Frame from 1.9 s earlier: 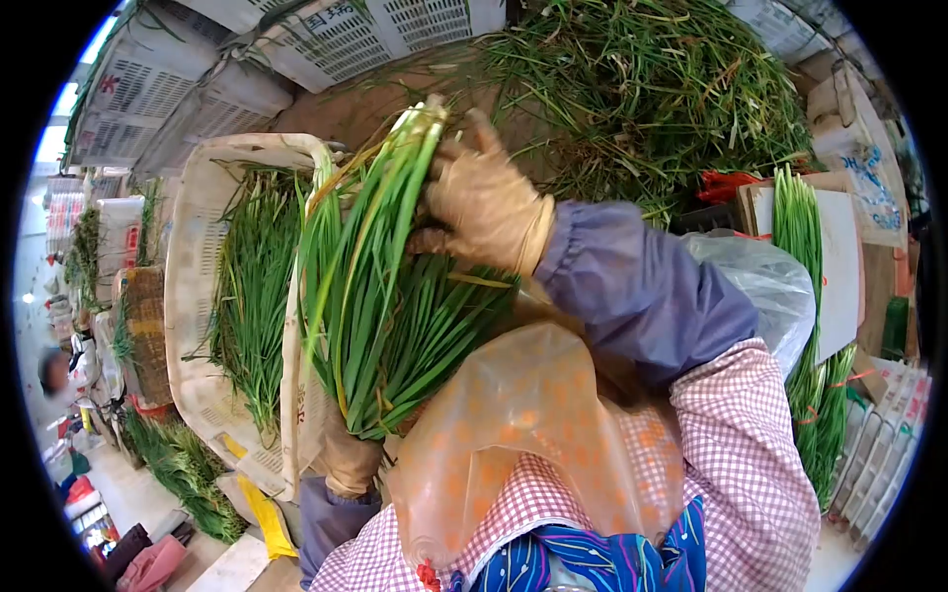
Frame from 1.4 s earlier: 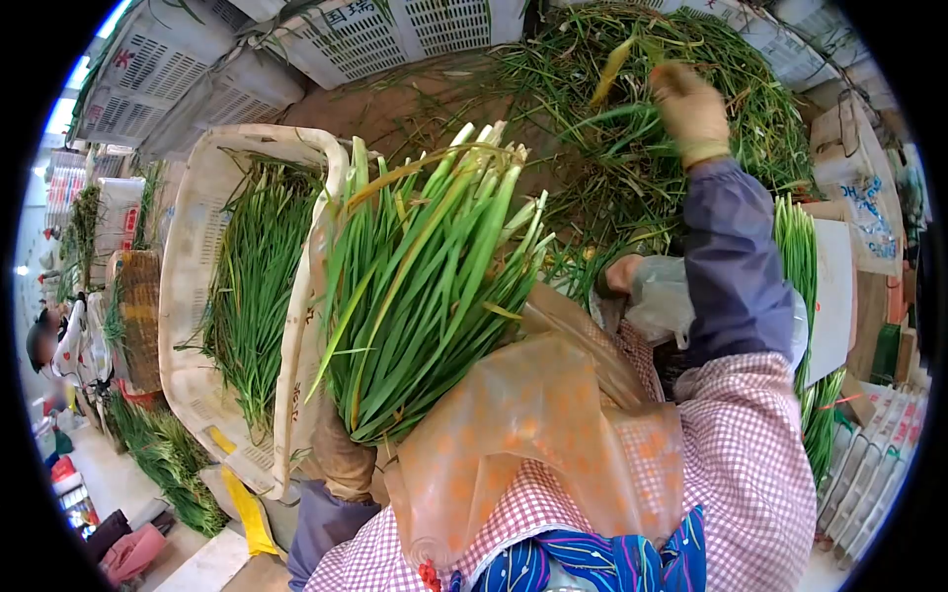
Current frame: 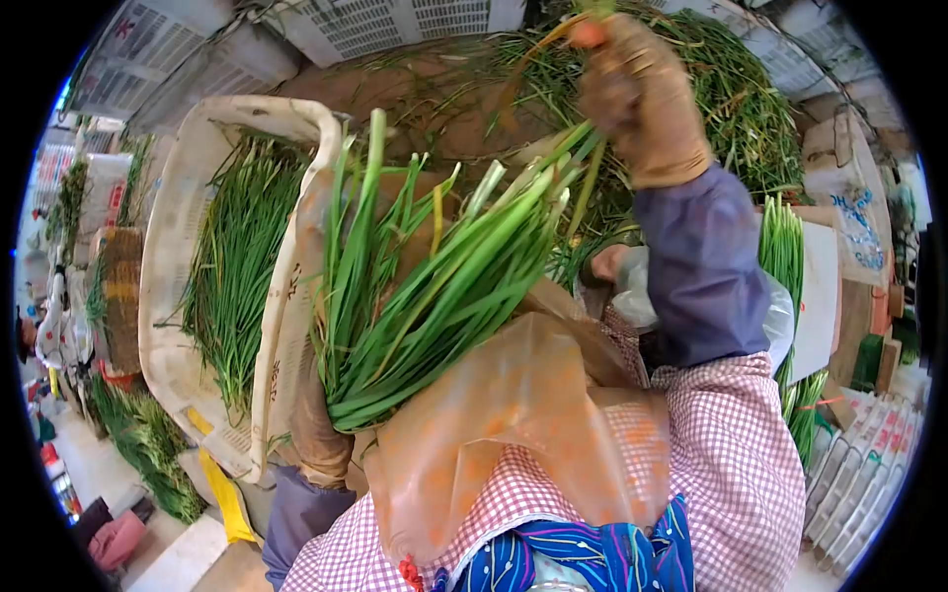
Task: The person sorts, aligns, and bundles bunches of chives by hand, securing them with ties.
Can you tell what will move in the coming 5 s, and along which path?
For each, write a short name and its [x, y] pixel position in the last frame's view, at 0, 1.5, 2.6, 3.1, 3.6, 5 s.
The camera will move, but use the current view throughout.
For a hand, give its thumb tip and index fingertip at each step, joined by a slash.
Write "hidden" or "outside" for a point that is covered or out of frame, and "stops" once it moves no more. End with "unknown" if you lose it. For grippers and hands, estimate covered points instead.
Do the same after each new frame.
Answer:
bunch of green chives: [430, 289] [415, 338] [449, 301] [427, 302] hidden hidden
left hand: [339, 385]/[323, 344] [331, 400]/[322, 358] [358, 377]/[359, 356] [375, 416]/[363, 386] unknown
right hand: [617, 28]/[594, 43] [377, 247]/[305, 222] [523, 70]/[504, 91] [480, 197]/[444, 185] unknown

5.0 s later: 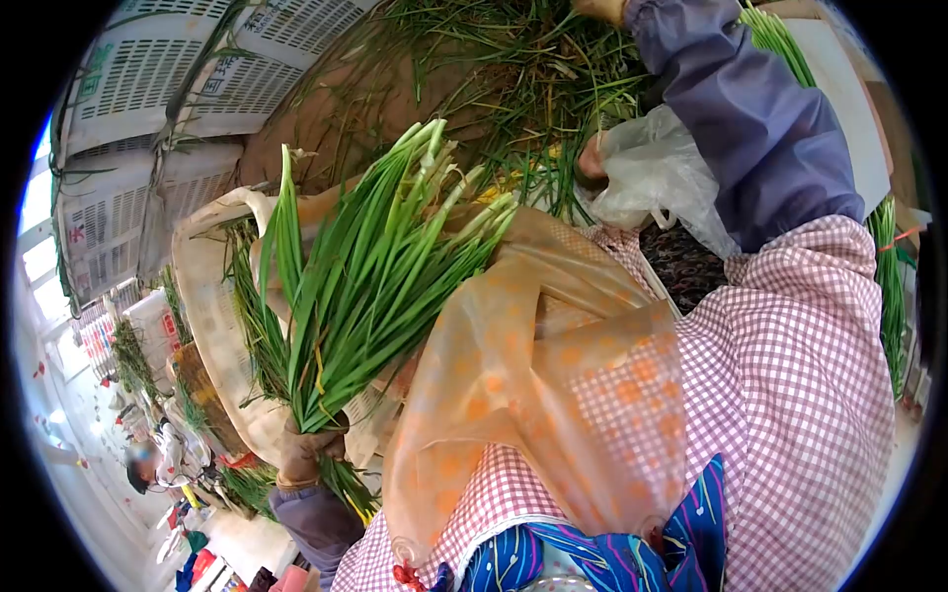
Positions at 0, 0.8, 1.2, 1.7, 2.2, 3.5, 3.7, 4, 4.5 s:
bunch of green chives: hidden [387, 286] [395, 287] [436, 282] [418, 304] [371, 307] [376, 304] [363, 314] [363, 317]

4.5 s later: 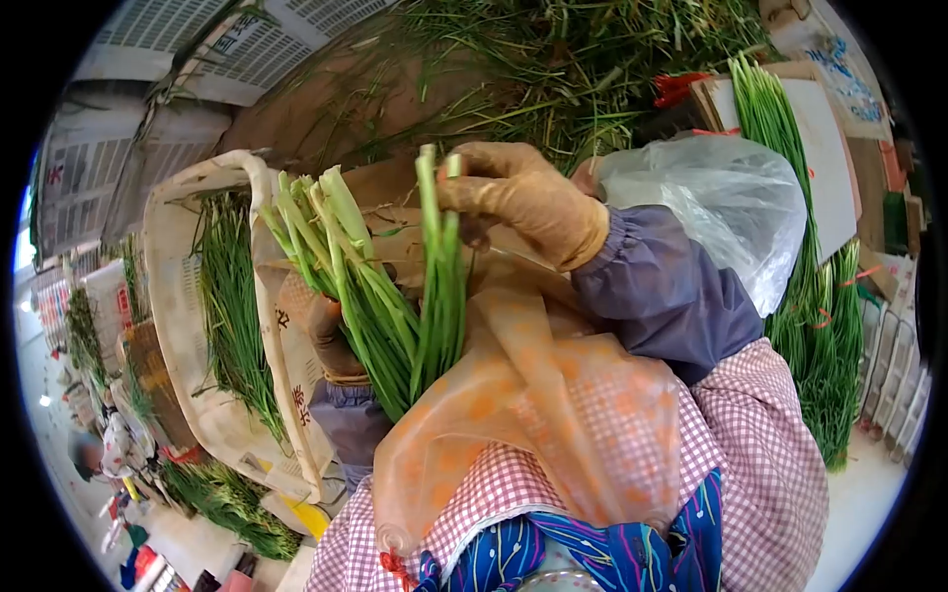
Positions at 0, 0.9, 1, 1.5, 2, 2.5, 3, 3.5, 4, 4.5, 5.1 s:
bunch of green chives: [378, 296] [368, 299] [367, 301] [366, 297] [360, 297] [357, 297] [361, 300] [365, 282] [372, 283] [378, 281] [370, 285]
small bunch of cleaned chives: hidden [540, 176] [589, 128] [444, 189] [485, 188] [598, 64] [522, 95] [454, 218] [495, 125] [465, 187] [484, 199]
left hand: [318, 304]/[340, 255] [303, 313]/[325, 256] [302, 314]/[325, 257] [305, 308]/[327, 258] [308, 306]/[327, 254] [318, 306]/[338, 253] [311, 304]/[335, 254] [328, 278]/[360, 241] [331, 286]/[370, 235] [337, 281]/[364, 234] [323, 286]/[358, 244]
right hand: [440, 188]/[437, 197] [642, 49]/[610, 42] [699, 28]/[678, 18] [361, 149]/[374, 141] [407, 167]/[402, 160] [507, 57]/[498, 33] outside/[538, 2] [380, 225]/[377, 200] [522, 14]/[520, 20] [387, 169]/[402, 161] [445, 156]/[455, 161]

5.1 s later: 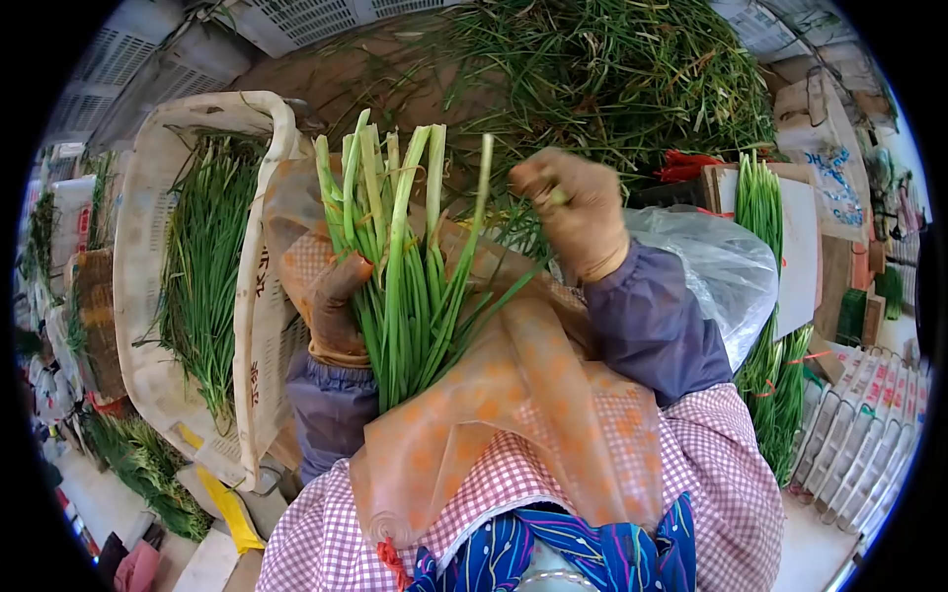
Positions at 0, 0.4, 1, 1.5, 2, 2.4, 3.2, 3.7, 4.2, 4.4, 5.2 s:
bunch of green chives: [400, 274] [400, 273] [385, 272] [399, 275] [384, 271] [416, 264] [420, 270] [392, 273] [391, 269] [379, 276] [384, 284]
small bunch of cleaned chives: [541, 222] [528, 206] [491, 274] [537, 210] [589, 198] [642, 146] [558, 221] [543, 236] [492, 247] [531, 254] [554, 208]
left hand: [354, 261]/[394, 228] [354, 261]/[395, 217] [347, 266]/[382, 215] [350, 265]/[394, 215] [342, 265]/[393, 209] [391, 262]/[421, 229] [398, 263]/[423, 234] [379, 259]/[407, 227] [387, 251]/[387, 214] [365, 252]/[381, 218] [364, 255]/[385, 218]
right hand: [521, 173]/[521, 179] [514, 137]/[498, 142] [452, 272]/[452, 261] [491, 150]/[479, 137] [648, 86]/[632, 98] [728, 65]/[715, 70] [523, 167]/[514, 173] [552, 252]/[552, 249] [426, 232]/[431, 232] [470, 240]/[478, 247] [480, 286]/[459, 266]

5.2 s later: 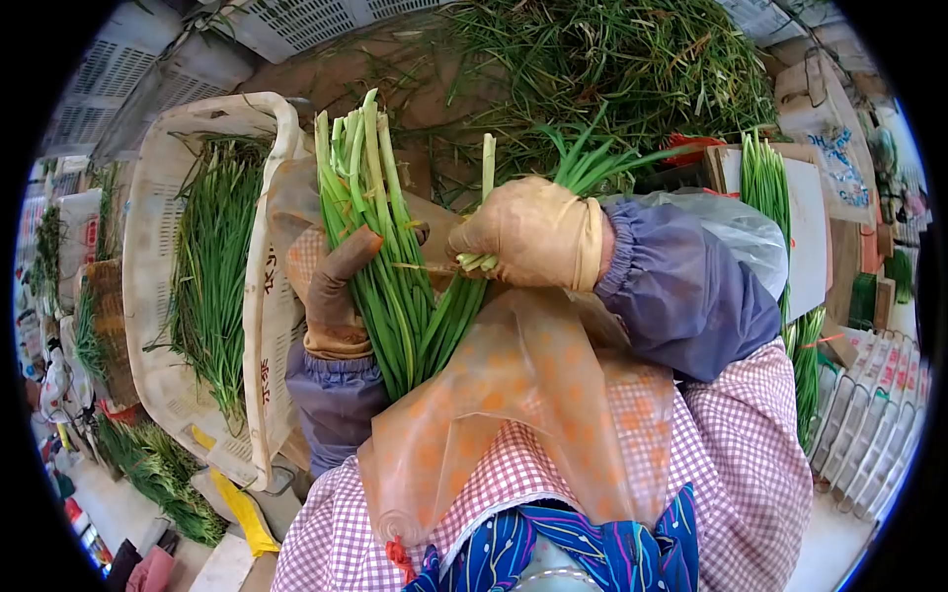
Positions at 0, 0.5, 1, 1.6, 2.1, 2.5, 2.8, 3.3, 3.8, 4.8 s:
bunch of green chives: [388, 266] [399, 257] [394, 245] [387, 255] [379, 264] [374, 266] [376, 262] [369, 262] [357, 276] [390, 249]
small bunch of cleaned chives: [555, 185] [580, 121] [622, 84] [558, 209] [541, 221] [531, 226] [661, 26] [494, 211] [544, 147] [484, 206]
left hand: [367, 237]/[388, 202] [370, 243]/[408, 201] [358, 248]/[382, 208] [372, 247]/[408, 214] [358, 255]/[404, 221] [358, 258]/[395, 215] [361, 256]/[395, 216] [359, 253]/[369, 208] [347, 283]/[367, 226] [409, 253]/[373, 200]
right hand: [486, 267]/[463, 248] [483, 161]/[477, 150] [621, 40]/[622, 42] [537, 116]/[515, 127] [502, 151]/[467, 159] [487, 160]/[466, 192] [701, 6]/outside [425, 189]/[420, 195] [607, 16]/[582, 36] [420, 176]/[408, 172]

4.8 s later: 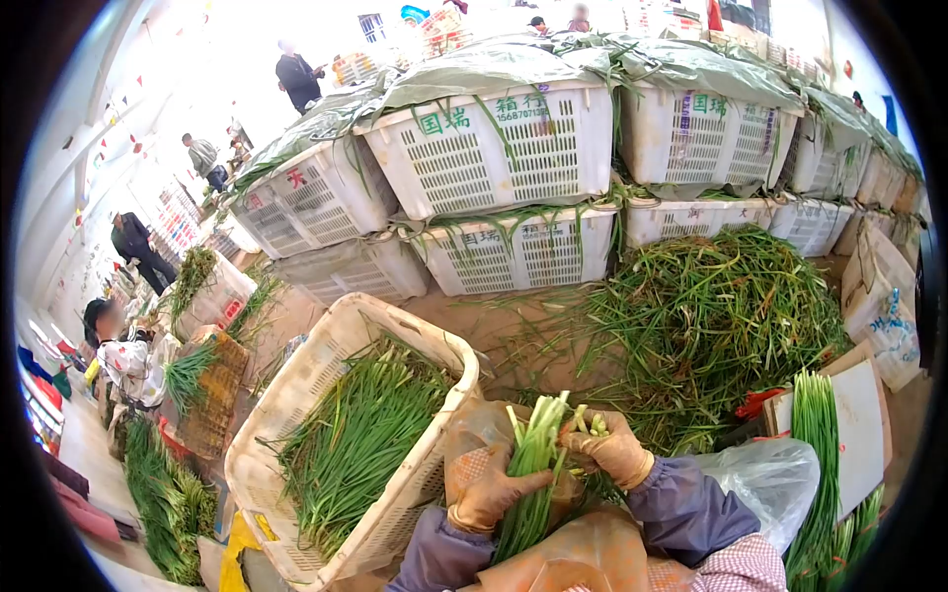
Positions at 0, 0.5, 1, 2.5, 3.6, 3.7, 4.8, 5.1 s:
small bunch of cleaned chives: [595, 459] [603, 464] [597, 470] [616, 436] [686, 384] [644, 429] [599, 463] [611, 466]
left hand: [545, 479]/[530, 443] [535, 474]/[536, 450] [535, 467]/[531, 451] [543, 476]/[550, 458] [549, 475]/[537, 448] [555, 474]/[544, 448] [524, 466]/[535, 440] [523, 468]/[535, 446]
right hand: [565, 437]/[559, 434] [571, 440]/[570, 440] [564, 454]/[560, 449] [570, 448]/[571, 439] [627, 369]/[629, 371] [597, 409]/[595, 413] [554, 454]/[548, 445] [576, 472]/[572, 462]

